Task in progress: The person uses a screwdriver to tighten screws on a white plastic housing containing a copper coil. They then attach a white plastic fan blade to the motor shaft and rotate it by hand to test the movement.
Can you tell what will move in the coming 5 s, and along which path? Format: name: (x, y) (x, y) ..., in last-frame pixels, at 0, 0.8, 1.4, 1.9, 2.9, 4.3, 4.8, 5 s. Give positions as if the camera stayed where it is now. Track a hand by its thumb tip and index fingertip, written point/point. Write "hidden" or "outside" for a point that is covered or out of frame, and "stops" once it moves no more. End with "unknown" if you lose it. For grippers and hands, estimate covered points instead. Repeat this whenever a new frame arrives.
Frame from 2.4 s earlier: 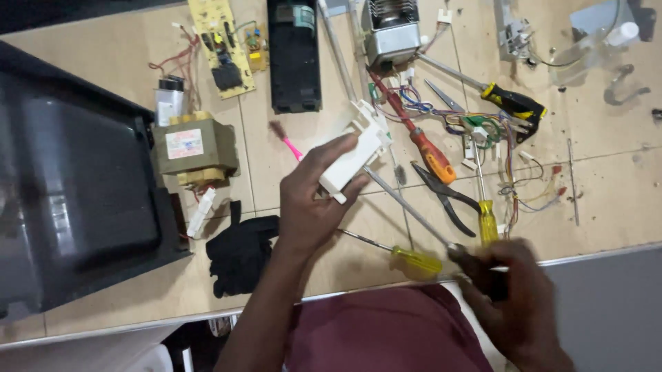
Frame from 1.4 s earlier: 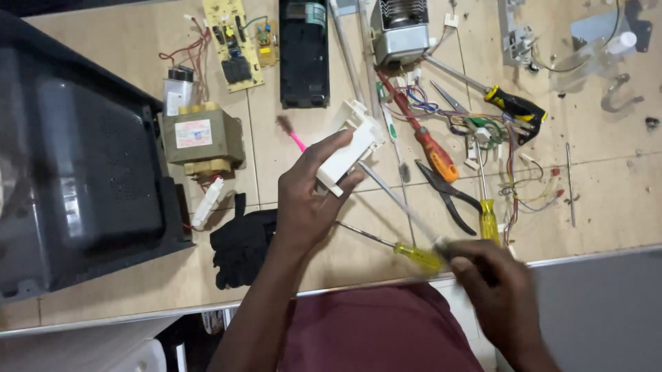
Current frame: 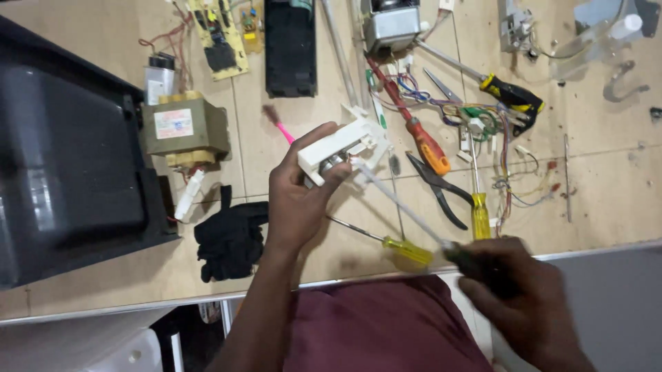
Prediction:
white plastic motor housing with copper coil: (344, 152) (329, 150) (340, 135) (355, 141) (368, 175) (351, 162) (337, 163) (337, 165)
long screwdriver with black and yellow handle: (437, 239) (461, 222) (447, 241) (425, 261) (482, 150) (530, 192) (482, 212) (478, 216)
left hand: (349, 164)/(332, 128) (319, 152)/(308, 116) (349, 173)/(333, 123) (374, 184)/(361, 141) (350, 158)/(352, 112) (338, 196)/(328, 146) (359, 208)/(317, 157) (358, 211)/(317, 163)
right hand: (464, 284)/(472, 254) (506, 268)/(505, 231) (482, 277)/(466, 250) (450, 279)/(420, 287) (423, 190)/(412, 156) (538, 249)/(543, 207) (534, 252)/(540, 214) (533, 253)/(538, 217)

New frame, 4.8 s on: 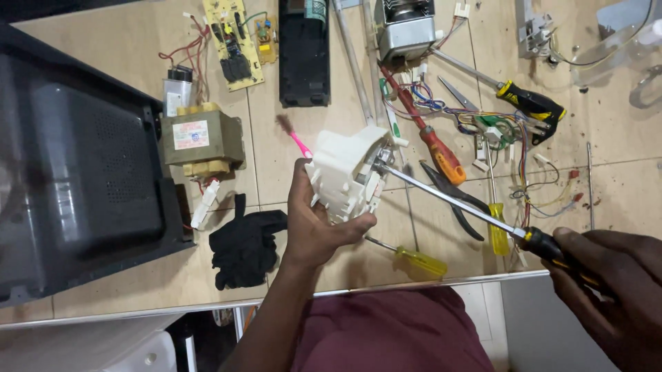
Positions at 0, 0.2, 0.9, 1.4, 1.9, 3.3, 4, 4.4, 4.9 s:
long screwdriver with black and yellow handle: (499, 224) (495, 228) (510, 224) (502, 224) (495, 227) (471, 249) (562, 268) (492, 227) (498, 229)
left hand: (372, 219)/(329, 167) (370, 222)/(329, 174) (372, 231)/(329, 178) (373, 233)/(329, 183) (361, 232)/(327, 185) (362, 231)/(323, 179) (338, 220)/(320, 159) (341, 211)/(327, 154) (345, 219)/(323, 154)
right hand: (555, 267)/(561, 228) (554, 268)/(559, 231) (570, 262)/(574, 220) (545, 254)/(561, 234) (535, 264)/(530, 241) (504, 286)/(508, 260) (549, 293)/(550, 253) (532, 277)/(535, 242) (550, 277)/(554, 237)

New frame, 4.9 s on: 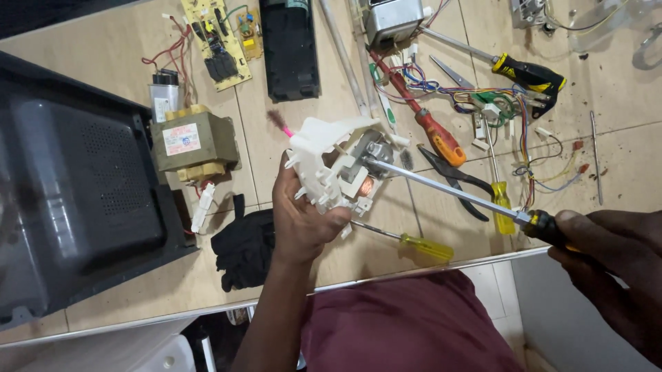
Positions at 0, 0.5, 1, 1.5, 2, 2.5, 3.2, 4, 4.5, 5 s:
white plastic motor housing with copper coil: (340, 163) (338, 178) (336, 177) (327, 181) (313, 184) (314, 168) (309, 159) (313, 151) (311, 157) (304, 148)
long screwdriver with black and yellow handle: (504, 211) (482, 240) (475, 252) (486, 219) (479, 231) (485, 202) (486, 196) (484, 193) (473, 204) (486, 167)
left hand: (344, 213)/(318, 148) (357, 227)/(317, 168) (356, 229)/(314, 173) (339, 227)/(303, 172) (338, 234)/(285, 175) (337, 222)/(274, 148) (332, 208)/(263, 148) (332, 198)/(281, 139) (330, 205)/(268, 145) (271, 194)/(282, 131)
right hand: (561, 256)/(562, 215) (538, 271)/(505, 246) (512, 265)/(489, 272) (534, 251)/(528, 216) (520, 256)/(510, 237) (539, 240)/(543, 193) (535, 228)/(540, 186) (526, 230)/(531, 192) (525, 219)/(504, 218) (451, 235)/(450, 218)

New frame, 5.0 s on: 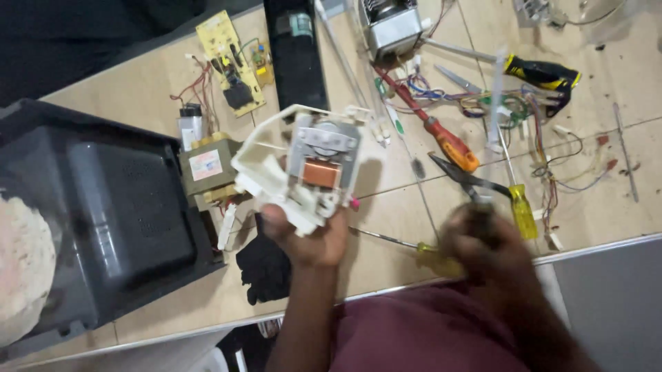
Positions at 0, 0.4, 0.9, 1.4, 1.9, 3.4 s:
white plastic motor housing with copper coil: (303, 166) (400, 190) (389, 178) (360, 153) (357, 154) (354, 151)
long screwdriver with black and yellow handle: (486, 170) (473, 131) (506, 89) (510, 188) (496, 181) (494, 196)
left hand: (273, 212)/(283, 153) (364, 274)/(359, 184) (377, 181)/(374, 150) (359, 157)/(338, 130) (361, 162)/(349, 139) (367, 171)/(341, 133)
right hand: (457, 240)/(455, 223) (434, 185)/(432, 152) (492, 163)/(497, 111) (586, 243)/(577, 189) (577, 237)/(566, 181) (555, 244)/(543, 201)

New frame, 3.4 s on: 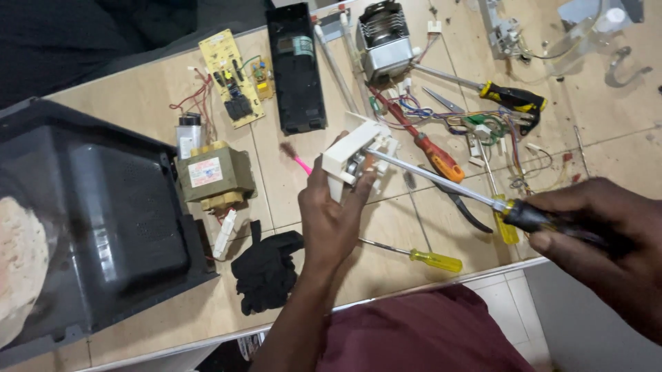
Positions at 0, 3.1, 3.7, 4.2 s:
white plastic motor housing with copper coil: (359, 157) (358, 143) (367, 143) (370, 175)
long screwdriver with black and yellow handle: (483, 199) (469, 226) (483, 224) (651, 149)
left hand: (371, 174)/(346, 141) (352, 166)/(340, 135) (362, 168)/(307, 139) (361, 183)/(350, 158)
right hand: (537, 240)/(525, 203) (536, 282)/(518, 245) (541, 276)/(541, 241) outside

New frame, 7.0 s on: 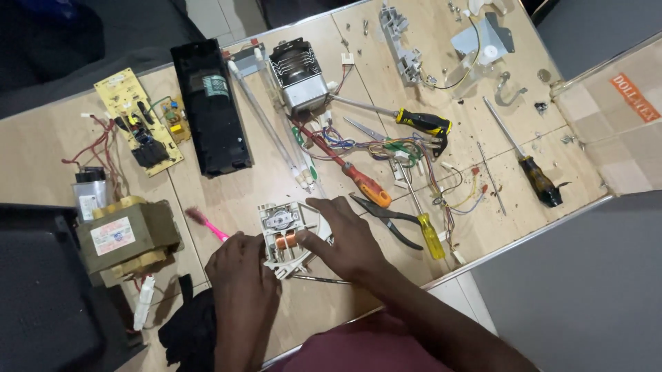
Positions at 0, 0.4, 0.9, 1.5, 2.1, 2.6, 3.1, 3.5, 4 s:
white plastic fan blade: (488, 5) (488, 5) (484, 3) (431, 104) (232, 292) (268, 289) (274, 290) (276, 280) (284, 260)
left hand: (262, 274)/(267, 245) (262, 266)/(266, 240) (251, 262)/(241, 246) (379, 226)/(343, 173) (205, 339)/(225, 248) (250, 309)/(252, 268) (258, 288)/(272, 265) (289, 279)/(305, 263) (283, 298)/(290, 259)
right hand: (301, 232)/(306, 202) (483, 112)/(484, 109) (484, 21)/outside (425, 126)/(442, 66) (256, 328)/(253, 281) (299, 255)/(297, 240) (325, 261)/(319, 228) (311, 270)/(299, 222) (323, 248)/(323, 236)

